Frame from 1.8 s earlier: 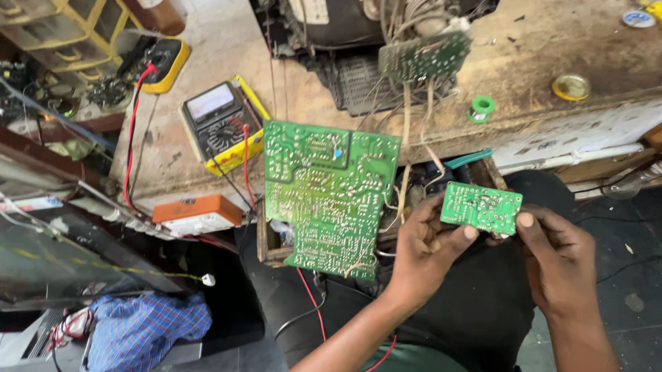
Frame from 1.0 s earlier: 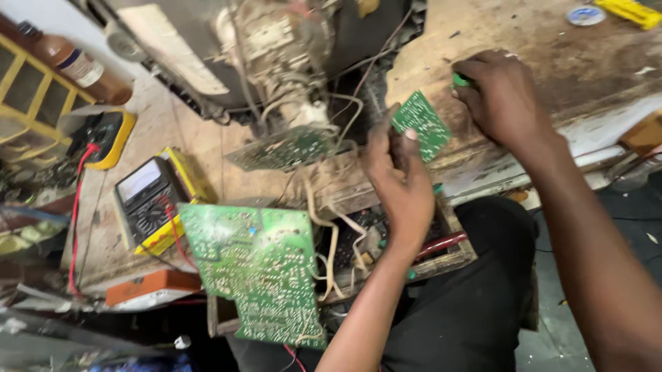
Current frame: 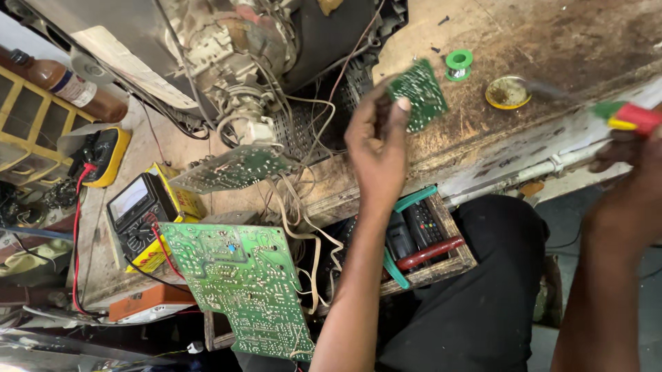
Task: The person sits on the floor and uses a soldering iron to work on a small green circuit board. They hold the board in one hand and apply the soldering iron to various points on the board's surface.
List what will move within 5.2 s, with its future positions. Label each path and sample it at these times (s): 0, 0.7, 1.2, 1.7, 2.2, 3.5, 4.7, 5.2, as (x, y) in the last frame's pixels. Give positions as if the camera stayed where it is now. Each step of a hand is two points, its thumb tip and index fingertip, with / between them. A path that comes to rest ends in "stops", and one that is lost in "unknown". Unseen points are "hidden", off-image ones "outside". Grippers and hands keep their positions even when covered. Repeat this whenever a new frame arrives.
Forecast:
small green circuit board: (418, 96) (414, 96) (421, 101) (422, 106) (423, 107) (428, 113) (426, 100) (414, 101)
red and yellow soldering iron: (619, 114) (562, 143) (546, 143) (544, 147) (541, 148) (543, 152) (566, 157) (544, 160)
left hand: (404, 104)/(396, 78) (398, 103)/(386, 89) (407, 110)/(394, 92) (409, 113)/(399, 98) (408, 116)/(401, 101) (414, 121)/(410, 105) (410, 109)/(402, 95) (398, 110)/(386, 93)
right hand: (643, 134)/(611, 132) (601, 159)/(572, 164) (578, 159)/(553, 164) (576, 161)/(548, 168) (565, 162)/(544, 164) (572, 167)/(548, 171) (597, 177)/(569, 181) (571, 177)/(559, 171)

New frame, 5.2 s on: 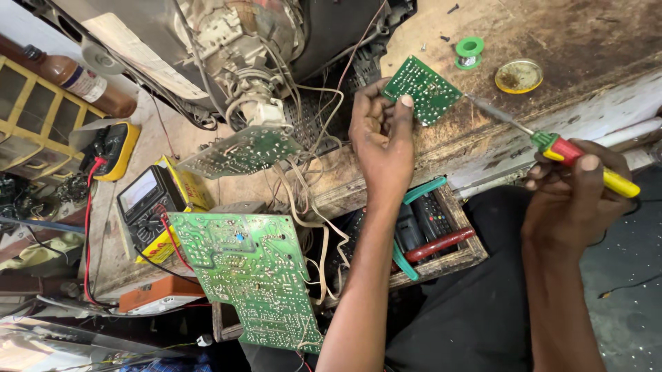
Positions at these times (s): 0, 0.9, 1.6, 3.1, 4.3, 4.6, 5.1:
red and yellow soldering iron: (559, 150) (550, 147) (550, 147) (556, 149) (545, 150) (550, 148) (552, 148)
left hand: (406, 101)/(393, 84) (409, 102)/(395, 86) (408, 104)/(395, 88) (404, 102)/(388, 77) (404, 105)/(388, 80) (410, 107)/(396, 82) (413, 111)/(408, 85)
right hand: (589, 166)/(575, 161) (582, 159)/(561, 157) (581, 160)/(563, 156) (591, 159)/(566, 160) (578, 161)/(558, 158) stops

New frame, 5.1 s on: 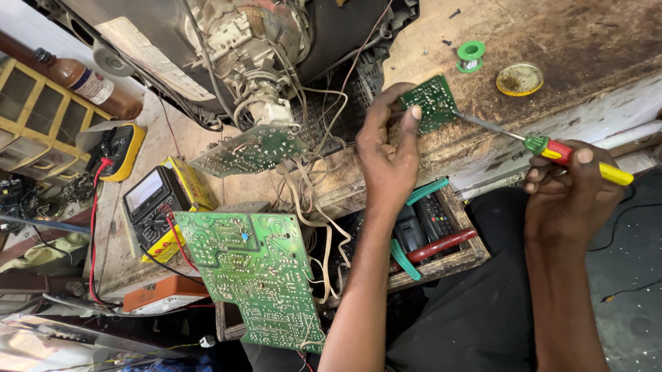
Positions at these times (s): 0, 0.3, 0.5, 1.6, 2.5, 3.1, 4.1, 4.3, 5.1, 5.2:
left hand: (415, 112)/(410, 87) (416, 116)/(420, 92) (418, 114)/(422, 92) (408, 110)/(402, 84) (406, 105)/(390, 78) (414, 112)/(412, 86) (415, 112)/(405, 83) (414, 112)/(406, 84) (424, 117)/(424, 88) (425, 114)/(427, 85)
right hand: (582, 158)/(557, 162) (576, 153)/(554, 159) (576, 151)/(552, 158) (600, 155)/(571, 163) (573, 166)/(558, 158) (583, 157)/(555, 160) (571, 165)/(558, 159) (571, 164)/(558, 158) (582, 159)/(557, 162) (581, 158)/(556, 162)

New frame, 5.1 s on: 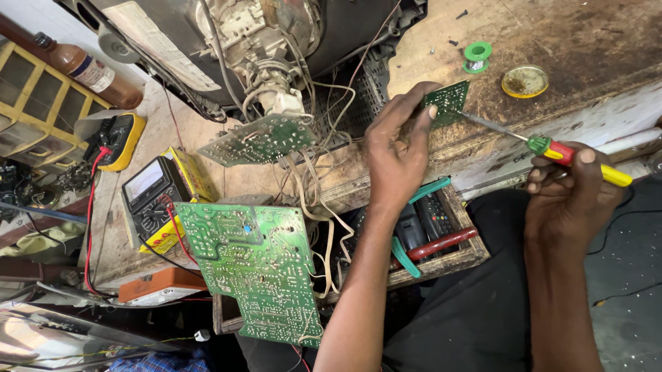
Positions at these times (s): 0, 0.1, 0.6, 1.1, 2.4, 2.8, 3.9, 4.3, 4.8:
small green circuit board: (446, 104) (448, 105) (452, 106) (455, 107) (461, 109) (444, 103) (425, 93) (438, 102) (453, 108)
red and yellow soldering iron: (553, 150) (554, 150) (555, 150) (554, 151) (558, 152) (567, 151) (542, 151) (544, 150) (552, 150)
left hand: (429, 115)/(430, 85) (431, 111)/(434, 81) (433, 113)/(438, 85) (434, 114)/(443, 89) (435, 117)/(448, 99) (426, 105)/(431, 82) (410, 101)/(400, 73) (422, 109)/(425, 81) (433, 112)/(447, 93)
right hand: (586, 161)/(560, 163) (585, 160)/(560, 164) (585, 158)/(565, 161) (586, 157)/(559, 164) (591, 163)/(561, 167) (601, 156)/(568, 162) (570, 166)/(560, 156) (576, 162)/(553, 159) (585, 159)/(555, 163)

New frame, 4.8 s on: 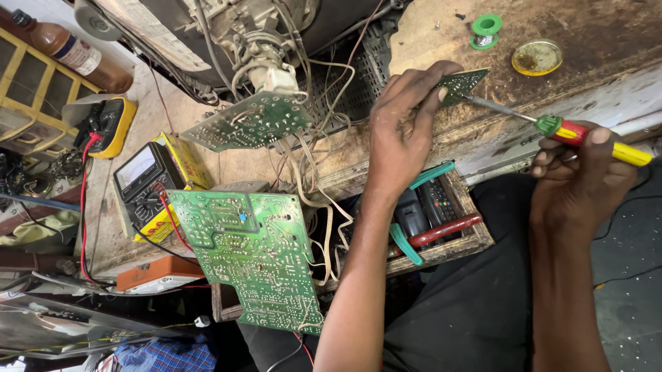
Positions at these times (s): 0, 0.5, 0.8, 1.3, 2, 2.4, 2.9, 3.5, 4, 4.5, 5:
small green circuit board: (461, 86) (466, 85) (467, 83) (461, 83) (424, 69) (426, 70) (430, 74) (445, 76) (441, 76) (420, 71) (420, 70)
red and yellow soldering iron: (565, 131) (568, 132) (566, 129) (562, 126) (584, 124) (543, 143) (538, 141) (540, 139) (538, 139) (595, 150) (604, 150)
left hand: (439, 92)/(454, 70) (444, 93)/(455, 68) (442, 93)/(455, 68) (432, 98)/(457, 64) (408, 79)/(398, 45) (414, 77)/(400, 44) (419, 80)/(406, 47) (432, 89)/(433, 57) (427, 93)/(428, 58) (408, 82)/(398, 52) (409, 79)/(398, 49)
right hand: (600, 140)/(567, 145) (598, 139)/(571, 147) (599, 141)/(567, 145) (607, 136)/(570, 141) (618, 137)/(585, 139) (569, 162)/(565, 146) (564, 158)/(563, 142) (564, 156)/(561, 139) (563, 154)/(558, 141) (625, 160)/(585, 168) (644, 161)/(605, 172)

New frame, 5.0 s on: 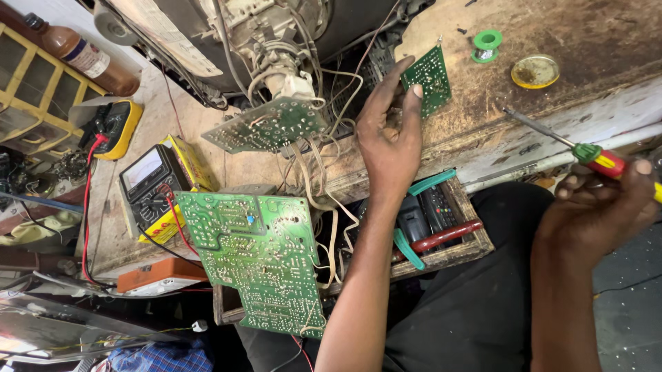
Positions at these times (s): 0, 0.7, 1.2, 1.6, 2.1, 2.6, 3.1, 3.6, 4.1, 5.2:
small green circuit board: (427, 81) (425, 84) (429, 86) (433, 87) (436, 92) (438, 94) (437, 101) (436, 101) (439, 102) (427, 100)
red and yellow soldering iron: (602, 161) (602, 103) (560, 134) (536, 133) (536, 135) (538, 133) (535, 133) (534, 134) (535, 135) (560, 133)
left hand: (416, 89)/(407, 60) (411, 93)/(392, 50) (415, 96)/(403, 65) (418, 98)/(405, 71) (418, 106)/(410, 78) (422, 106)/(416, 80) (422, 117)/(420, 90) (418, 118)/(422, 92) (417, 121)/(429, 91) (412, 108)/(411, 81)
right hand: (640, 172)/(603, 182) (635, 124)/(606, 120) (594, 146)/(570, 145) (568, 147)/(551, 138) (565, 144)/(545, 140) (570, 143)/(549, 142) (568, 138)/(544, 140) (567, 139)/(544, 141) (568, 139)/(545, 143) (600, 140)/(567, 151)

